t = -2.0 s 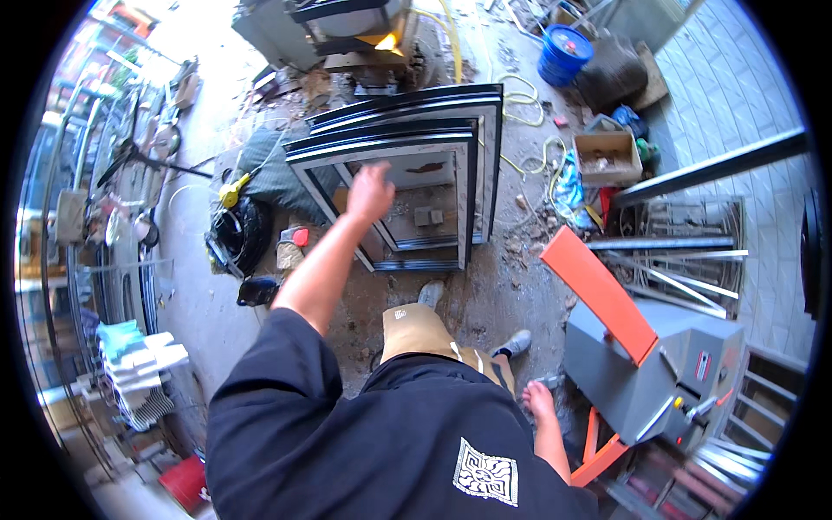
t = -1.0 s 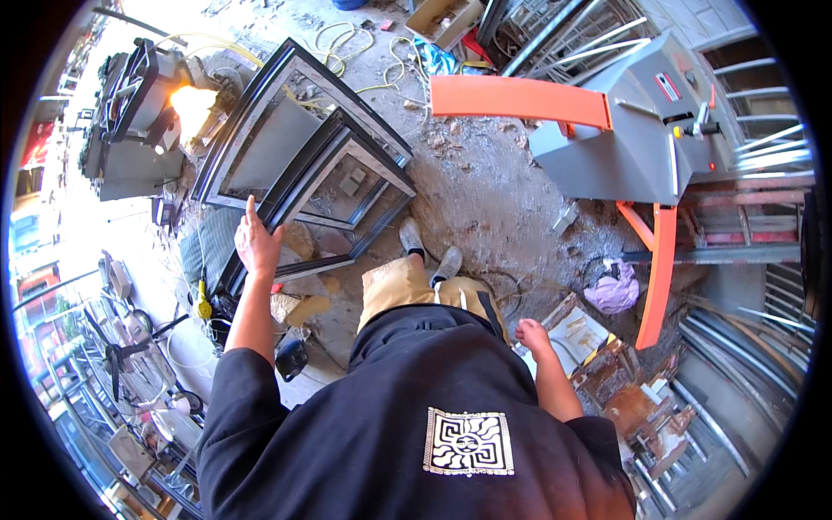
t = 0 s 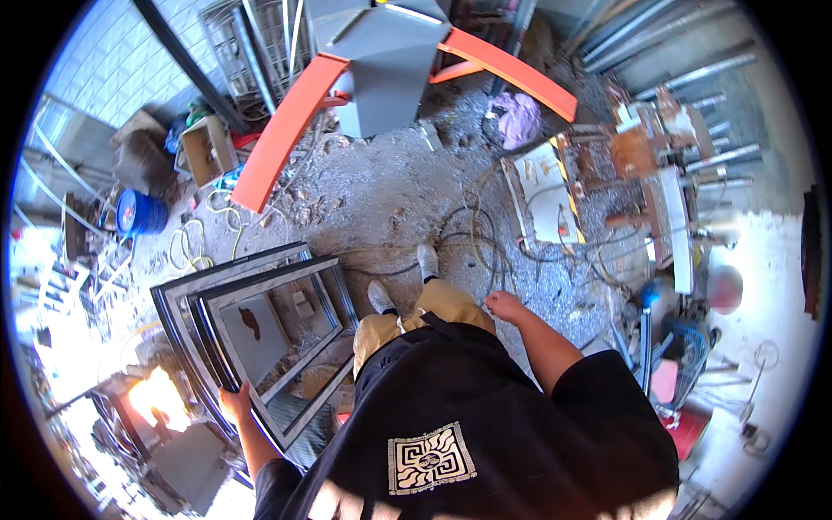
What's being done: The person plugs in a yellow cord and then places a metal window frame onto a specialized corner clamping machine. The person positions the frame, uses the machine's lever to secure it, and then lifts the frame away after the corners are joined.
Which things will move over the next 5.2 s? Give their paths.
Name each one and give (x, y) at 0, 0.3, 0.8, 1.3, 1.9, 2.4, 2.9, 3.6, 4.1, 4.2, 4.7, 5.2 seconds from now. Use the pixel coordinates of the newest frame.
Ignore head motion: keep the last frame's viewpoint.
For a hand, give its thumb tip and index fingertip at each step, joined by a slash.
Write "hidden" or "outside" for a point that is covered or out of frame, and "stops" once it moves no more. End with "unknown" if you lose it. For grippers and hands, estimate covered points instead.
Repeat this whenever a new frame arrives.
black metal window frame with white film: (224, 357) (217, 359) (221, 349) (264, 336) (304, 333) (322, 321) (423, 302) (420, 90) (441, 22) (447, 31) (464, 62) (451, 46)
left hand: (243, 378)/(217, 378) (240, 377)/(221, 381) (250, 371)/(225, 374) (280, 363)/(263, 355) (295, 333)/(295, 339) (302, 327)/(307, 348) (414, 354)/(386, 331) (215, 236)/(247, 217) (242, 107)/(269, 114) (263, 96)/(286, 108) (354, 103)/(337, 76) (350, 65)/(349, 44)
right hand: (482, 301)/(485, 304) (480, 312)/(480, 313) (511, 322)/(507, 327) (515, 339)/(512, 345) (516, 322)/(513, 324) (478, 273)/(482, 258) (474, 235)/(489, 189) (539, 159)/(553, 135) (568, 84)/(565, 56) (560, 87)/(553, 64) (543, 106)/(537, 91) (525, 92)/(523, 83)

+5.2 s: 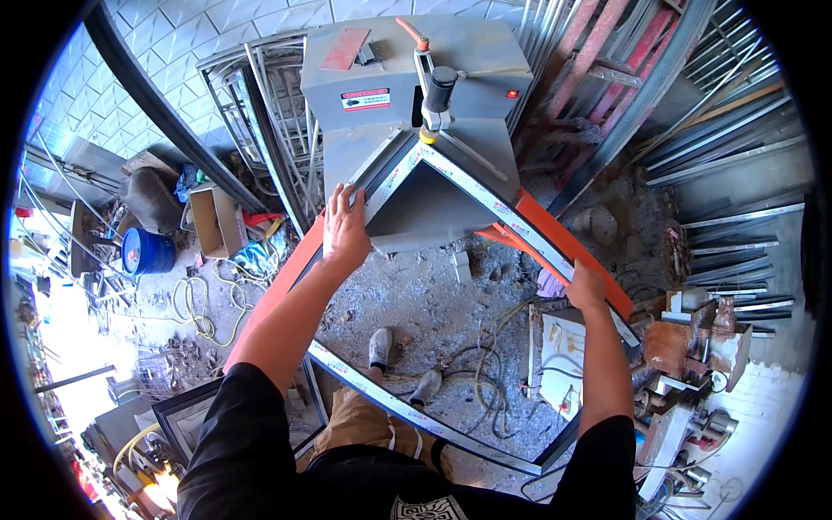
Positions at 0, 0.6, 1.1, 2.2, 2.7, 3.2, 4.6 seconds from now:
black metal window frame with white film: (501, 208) (488, 186) (495, 190) (494, 208) (490, 205) (503, 225) (511, 221)
left hand: (357, 224)/(359, 189) (366, 202)/(367, 170) (369, 200)/(368, 171) (347, 207)/(349, 173) (353, 210)/(357, 173) (335, 205)/(335, 173) (342, 193)/(340, 166)
right hand: (575, 281)/(576, 263) (577, 271)/(580, 249) (576, 269)/(577, 246) (554, 269)/(563, 245) (560, 278)/(565, 254) (544, 265)/(554, 244) (540, 258)/(554, 241)

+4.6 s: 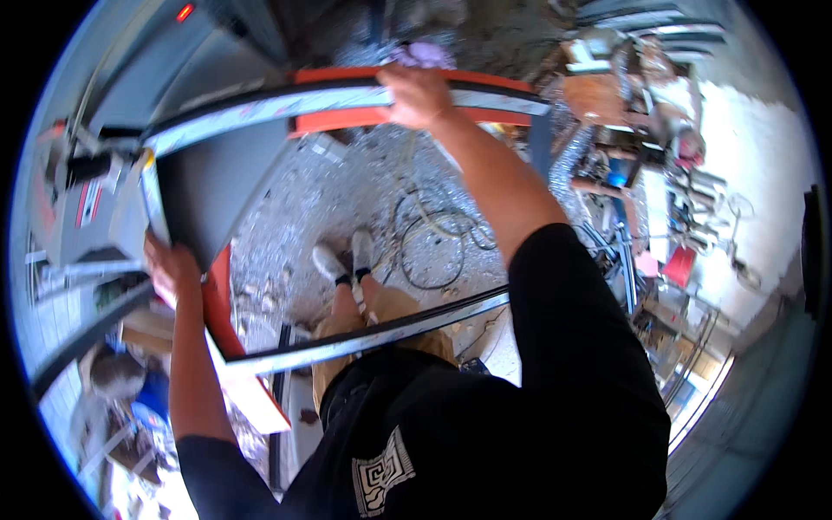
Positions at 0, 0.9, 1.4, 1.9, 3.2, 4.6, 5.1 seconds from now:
black metal window frame with white film: (318, 100) (297, 97) (293, 97) (325, 106) (294, 164) (288, 281) (334, 316)
left hand: (169, 240)/(147, 225) (179, 234)/(152, 217) (177, 237)/(151, 221) (166, 245)/(143, 229) (203, 317)/(162, 289) (278, 452)/(256, 483) (319, 393)/(314, 411)
right hand: (382, 106)/(384, 77) (395, 92)/(394, 65) (390, 93)/(394, 68) (377, 105)/(385, 83) (430, 148)/(412, 119) (446, 199)/(475, 152) (440, 220)/(459, 176)

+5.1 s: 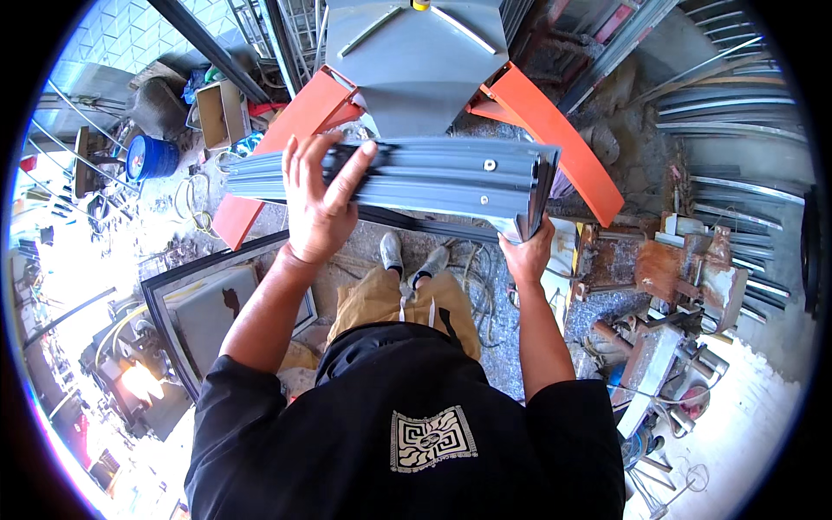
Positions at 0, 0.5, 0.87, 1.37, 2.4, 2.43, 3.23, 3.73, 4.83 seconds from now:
black metal window frame with white film: (403, 179) (397, 197) (396, 192) (397, 192) (425, 100) (424, 97) (407, 52) (410, 43) (404, 18)
left hand: (344, 190)/(377, 140) (347, 202)/(370, 171) (353, 207)/(370, 167) (355, 206)/(371, 164) (356, 147)/(365, 89) (354, 146)/(363, 87) (342, 110)/(350, 70) (355, 87)/(345, 48) (372, 66)/(365, 39)
right hand: (503, 229)/(543, 205) (499, 251)/(534, 230) (500, 255)/(533, 232) (495, 241)/(523, 216) (508, 206)/(524, 174) (509, 204)/(523, 173) (514, 156)/(517, 142) (520, 142)/(523, 128) (458, 37)/(472, 13)

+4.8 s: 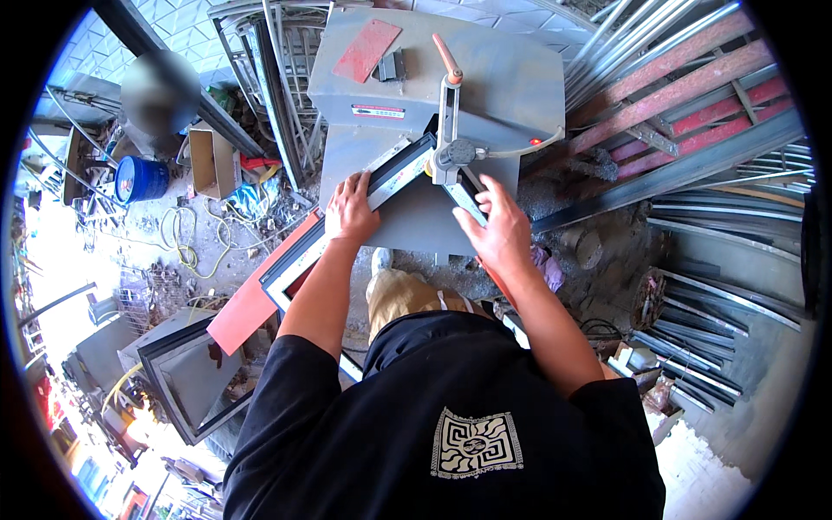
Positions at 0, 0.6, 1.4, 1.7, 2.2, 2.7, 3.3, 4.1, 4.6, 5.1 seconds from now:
black metal window frame with white film: (416, 160) (411, 163) (412, 164) (412, 163) (417, 161) (421, 164) (419, 166) (415, 165) (367, 195) (423, 154)
swivel clamp arm with cylinder and orange lever: (454, 153) (454, 153) (454, 153) (454, 153) (454, 153) (454, 153) (454, 153) (454, 153) (449, 140) (387, 101)
left hand: (374, 203)/(369, 166) (375, 204)/(367, 168) (379, 204)/(369, 168) (375, 204)/(367, 169) (376, 206)/(367, 169) (372, 207)/(364, 169) (374, 212)/(365, 174) (379, 205)/(365, 170) (467, 157)/(431, 109) (406, 126)/(386, 119)
right hand: (469, 215)/(493, 181) (433, 181)/(463, 174) (439, 169)/(474, 169) (436, 172)/(470, 170) (442, 177)/(469, 156) (475, 231)/(500, 201) (484, 240)/(496, 211) (487, 234)/(497, 209) (477, 236)/(489, 211) (477, 234)/(490, 210)

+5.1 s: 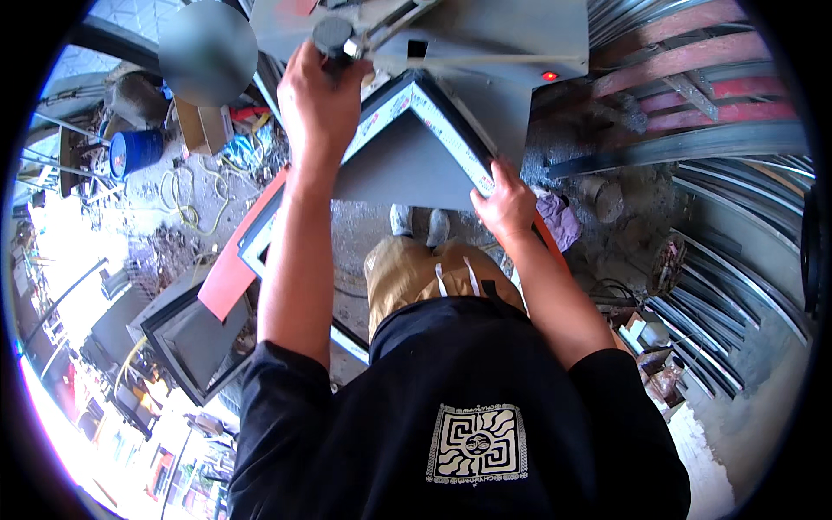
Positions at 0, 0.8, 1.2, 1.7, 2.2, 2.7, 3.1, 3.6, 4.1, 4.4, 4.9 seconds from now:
swivel clamp arm with cylinder and orange lever: (341, 36) (357, 52) stops
left hand: (371, 64)/(343, 58) (347, 156)/(308, 119) (328, 175)/(318, 138) (324, 172)/(316, 139) (325, 173)/(318, 139) (324, 173)/(317, 138) (326, 172)/(318, 139) (326, 170)/(317, 138) (343, 167)/(320, 133) (344, 152)/(315, 115) (341, 169)/(310, 145)

